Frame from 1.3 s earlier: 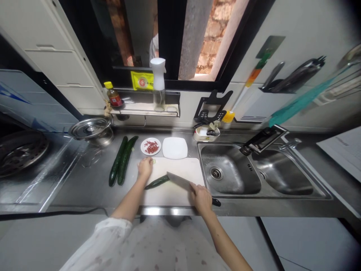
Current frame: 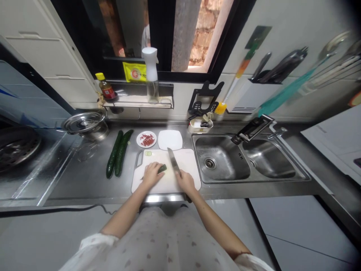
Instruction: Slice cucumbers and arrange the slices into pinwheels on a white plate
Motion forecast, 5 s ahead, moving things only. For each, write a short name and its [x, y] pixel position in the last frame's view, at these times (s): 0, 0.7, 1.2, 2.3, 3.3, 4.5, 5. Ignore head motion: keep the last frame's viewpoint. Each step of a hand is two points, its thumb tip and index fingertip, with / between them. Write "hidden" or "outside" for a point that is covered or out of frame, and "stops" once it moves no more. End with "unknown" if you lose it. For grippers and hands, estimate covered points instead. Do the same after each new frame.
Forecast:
steel kitchen knife with black handle: [175, 164] [171, 170] [169, 169] [168, 167] [168, 169] [166, 168] [168, 171]
right hand: [178, 172]/[177, 174] [176, 176]/[175, 176] [174, 176]/[174, 175] [172, 174]/[172, 173] [174, 177]/[172, 176] [172, 176]/[171, 174] [175, 179]/[173, 179]

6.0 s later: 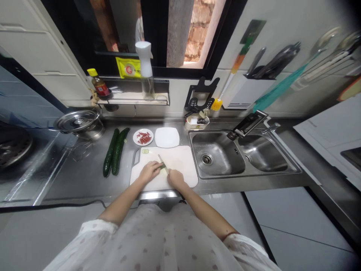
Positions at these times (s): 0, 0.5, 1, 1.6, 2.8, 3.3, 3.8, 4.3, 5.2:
steel kitchen knife with black handle: [165, 167] [163, 163] [164, 164] [165, 165] [167, 169] [164, 163] [164, 165] [167, 170] [172, 171]
left hand: [159, 168]/[164, 164] [160, 168]/[164, 164] [160, 169]/[164, 164] [160, 168]/[164, 164] [159, 168]/[164, 164] [159, 169]/[164, 164] [159, 169]/[164, 164] [159, 169]/[164, 164] [151, 160]/[152, 155]
right hand: [171, 174]/[169, 173] [170, 171]/[168, 170] [169, 172]/[168, 171] [171, 173]/[169, 173] [172, 177]/[171, 176] [169, 171]/[168, 170] [170, 173]/[168, 172] [173, 179]/[171, 178] [182, 177]/[179, 174]

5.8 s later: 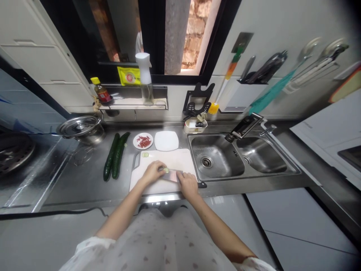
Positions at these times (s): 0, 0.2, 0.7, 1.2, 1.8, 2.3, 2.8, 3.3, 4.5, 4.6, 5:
steel kitchen knife with black handle: [174, 177] [174, 176] [178, 174] [180, 174] [179, 174] [178, 174] [173, 168] [169, 164] [164, 166] [164, 167] [167, 172]
thin cucumber slice: [166, 170] [166, 170] [151, 158] [148, 155] stops
left hand: [166, 170]/[166, 168] [166, 169]/[165, 170] [151, 157]/[150, 157] [147, 154]/[147, 153] [146, 154]/[148, 154] [145, 159]/[146, 156] [150, 166]/[151, 165] [160, 170]/[161, 168] stops
right hand: [180, 179]/[177, 173] [180, 179]/[177, 173] [186, 181]/[184, 173] [188, 181]/[185, 173] [187, 181]/[185, 174] [187, 181]/[184, 173] [180, 174]/[178, 171] [171, 170]/[171, 171] [169, 174]/[169, 174] [170, 175]/[169, 175] [172, 181]/[171, 181]

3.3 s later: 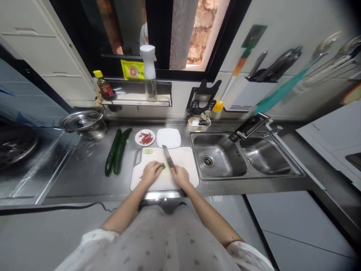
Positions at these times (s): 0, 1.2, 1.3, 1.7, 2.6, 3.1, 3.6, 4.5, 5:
steel kitchen knife with black handle: [170, 162] [166, 164] [166, 164] [169, 170] [166, 166] [166, 166] [167, 169] [167, 168] [164, 165]
right hand: [172, 168]/[173, 169] [171, 172]/[170, 172] [171, 173]/[171, 173] [173, 179]/[173, 179] [172, 176]/[170, 175] [172, 175]/[170, 175] [173, 177]/[171, 177] [172, 178]/[171, 178] [170, 174]/[168, 173]

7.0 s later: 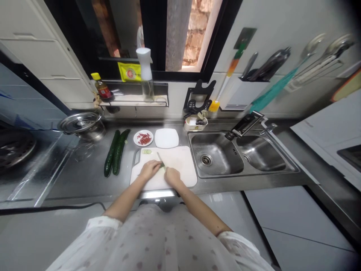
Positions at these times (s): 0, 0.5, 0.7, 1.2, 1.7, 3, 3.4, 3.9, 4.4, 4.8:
steel kitchen knife with black handle: [162, 163] [166, 169] [166, 169] [163, 164] [164, 166] [164, 165] [169, 173] [173, 173] stops
left hand: [160, 165]/[162, 163] [160, 165]/[162, 163] [160, 165]/[163, 163] [160, 165]/[163, 164] [160, 165]/[162, 163] [160, 165]/[162, 163] [160, 166]/[162, 163] [160, 166]/[162, 163] [152, 157]/[153, 155] [164, 167]/[163, 163]
right hand: [168, 172]/[167, 171] [171, 178]/[170, 178] [172, 178]/[170, 178] [169, 172]/[167, 172] [170, 175]/[169, 174] [169, 173]/[168, 173] [175, 183]/[173, 182] [180, 183]/[179, 182] [182, 177]/[179, 171] [183, 177]/[180, 168]

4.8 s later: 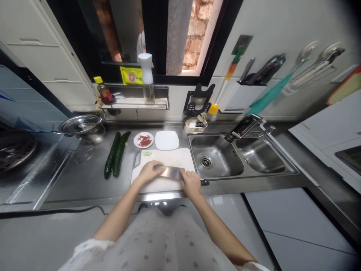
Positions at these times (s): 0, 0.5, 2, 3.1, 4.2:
steel kitchen knife with black handle: [174, 174] [176, 176] [180, 175] [171, 161] [164, 164]
thin cucumber slice: [163, 167] [162, 165] [150, 153] stops
left hand: [164, 169]/[164, 165] [160, 164]/[160, 164] [150, 153]/[150, 154] [155, 167]/[155, 167] [160, 168]/[162, 165]
right hand: [183, 180]/[180, 170] [186, 182]/[182, 173] [190, 182]/[186, 174] [176, 169]/[174, 169] [168, 170]/[168, 172]

